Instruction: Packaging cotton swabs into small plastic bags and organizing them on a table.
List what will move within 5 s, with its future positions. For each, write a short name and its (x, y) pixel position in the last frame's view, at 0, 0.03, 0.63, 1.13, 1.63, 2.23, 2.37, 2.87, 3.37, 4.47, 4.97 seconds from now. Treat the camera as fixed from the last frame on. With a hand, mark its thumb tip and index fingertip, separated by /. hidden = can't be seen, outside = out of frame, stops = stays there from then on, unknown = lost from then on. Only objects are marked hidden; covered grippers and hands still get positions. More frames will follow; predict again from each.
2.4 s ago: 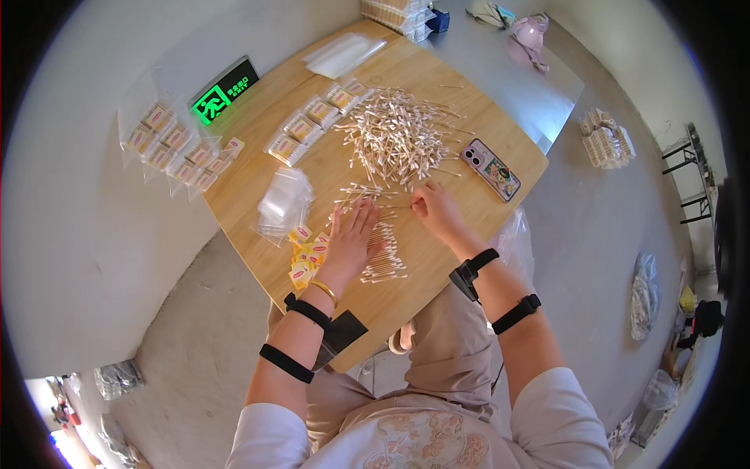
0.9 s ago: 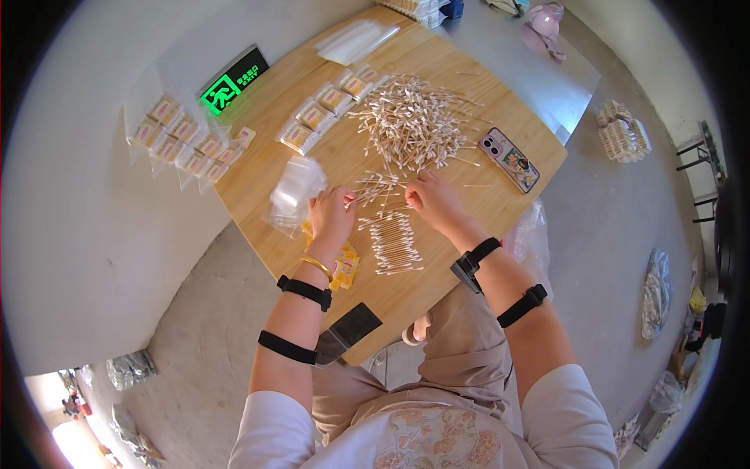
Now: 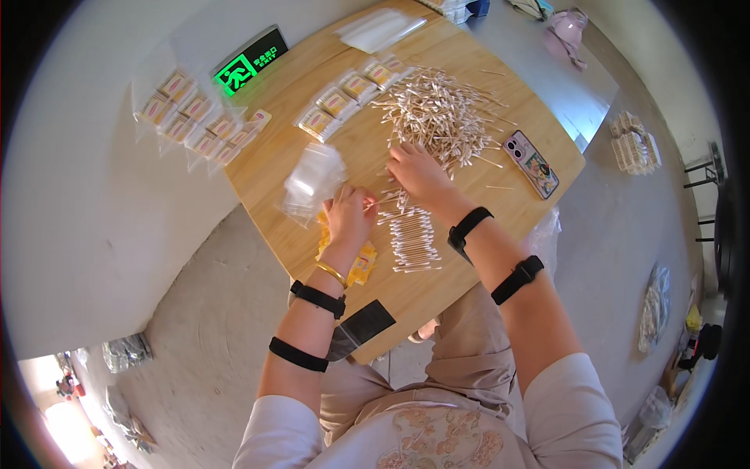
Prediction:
thin wooden swab stick: (499, 188) (499, 188) (499, 188) (499, 188) (499, 188) (499, 188) (499, 188) (499, 188) (499, 188) (490, 224) (499, 240)
single cotton swab: hidden hidden hidden (399, 153) (415, 226) (429, 335) (435, 347) (442, 357) (429, 354) (381, 280) (353, 309)
left hand: (373, 209)/(371, 205) (374, 208)/(371, 205) (379, 206)/(376, 203) (380, 194)/(377, 186) (409, 233)/(402, 224) (411, 323)/(414, 315) (416, 336)/(422, 331) (419, 352)/(428, 354) (418, 345)/(424, 338) (382, 282)/(376, 277) (360, 297)/(352, 299)
right hand: (393, 176)/(393, 170) (393, 176)/(392, 171) (396, 175)/(396, 172) (396, 154)/(395, 154) (419, 209)/(415, 206) (433, 316)/(428, 310) (442, 331)/(437, 324) (470, 330)/(459, 325) (476, 312)/(474, 314) (487, 203)/(493, 196) (500, 232)/(501, 230)

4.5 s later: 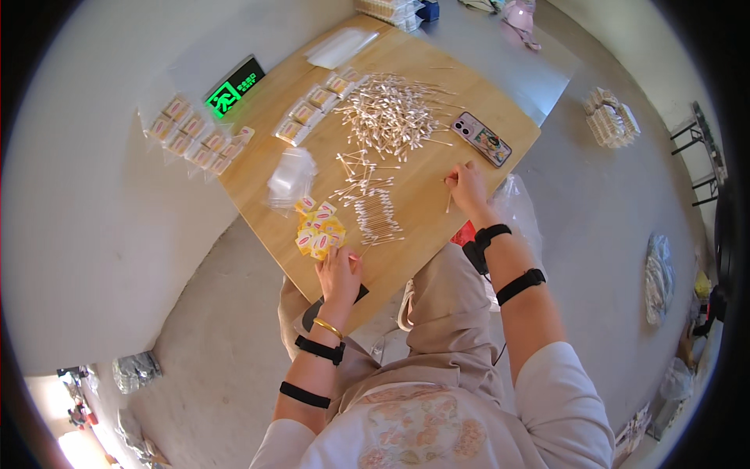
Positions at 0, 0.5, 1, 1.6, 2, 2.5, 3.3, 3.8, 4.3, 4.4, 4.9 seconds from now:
single cotton swab: (355, 258) (331, 286) (352, 280) (386, 245) stops
left hand: (358, 263)/(352, 259) (338, 277)/(332, 279) (345, 291)/(340, 293) (370, 250)/(362, 241) (392, 251)/(376, 217) (352, 208)/(340, 190) (345, 194)/(346, 191) (350, 194)/(351, 191) (342, 174)/(350, 153) (348, 174)/(354, 160) (354, 179)/(353, 177)
right hand: (448, 182)/(453, 175) (463, 205)/(464, 203) (483, 214)/(482, 212) (420, 240)/(417, 237) (407, 232)/(404, 221) (395, 186)/(388, 177) (386, 185)/(385, 181) (382, 184)/(380, 180) (385, 174)/(379, 165) (386, 175)/(382, 169) (372, 177)/(372, 173)

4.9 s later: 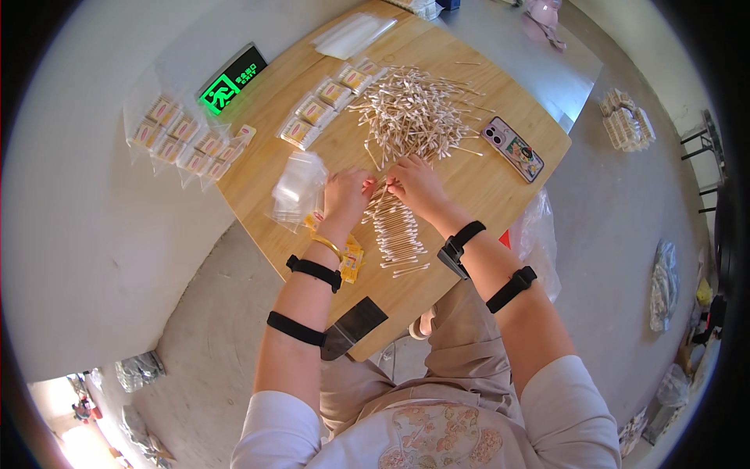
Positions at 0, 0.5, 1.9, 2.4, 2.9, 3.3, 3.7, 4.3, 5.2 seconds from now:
right hand: (394, 186)/(394, 181) (400, 180)/(382, 165) (412, 179)/(412, 179) (416, 174)/(416, 175) (404, 173)/(398, 162) (400, 172)/(399, 171) (397, 184)/(399, 182) (437, 184)/(434, 169) (428, 189)/(431, 168)

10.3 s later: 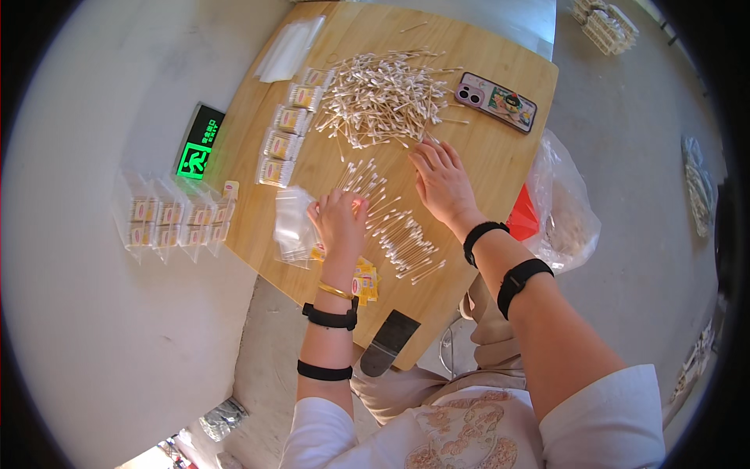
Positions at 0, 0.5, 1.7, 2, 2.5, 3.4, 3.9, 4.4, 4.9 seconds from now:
left hand: (364, 204)/(360, 204) (413, 235)/(371, 206) (433, 258)/(401, 218) (436, 263)/(400, 225) unknown

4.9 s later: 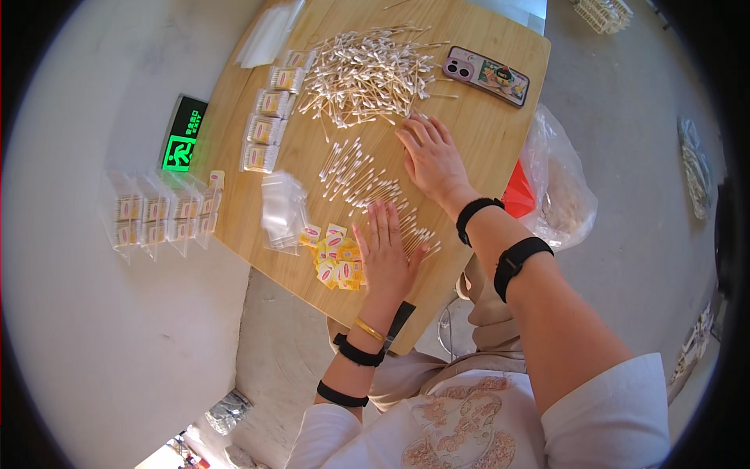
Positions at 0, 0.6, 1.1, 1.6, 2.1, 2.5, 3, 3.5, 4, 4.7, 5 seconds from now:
left hand: (425, 243)/(389, 205) (416, 230)/(378, 195) unknown
right hand: (407, 154)/(400, 132) (408, 154)/(400, 133) (408, 154)/(401, 132) (409, 154)/(401, 132) (409, 156)/(403, 133) (407, 156)/(400, 132) (410, 152)/(403, 132) (424, 134)/(417, 121) (373, 143)/(361, 128) (398, 151)/(384, 128) (407, 161)/(397, 134)

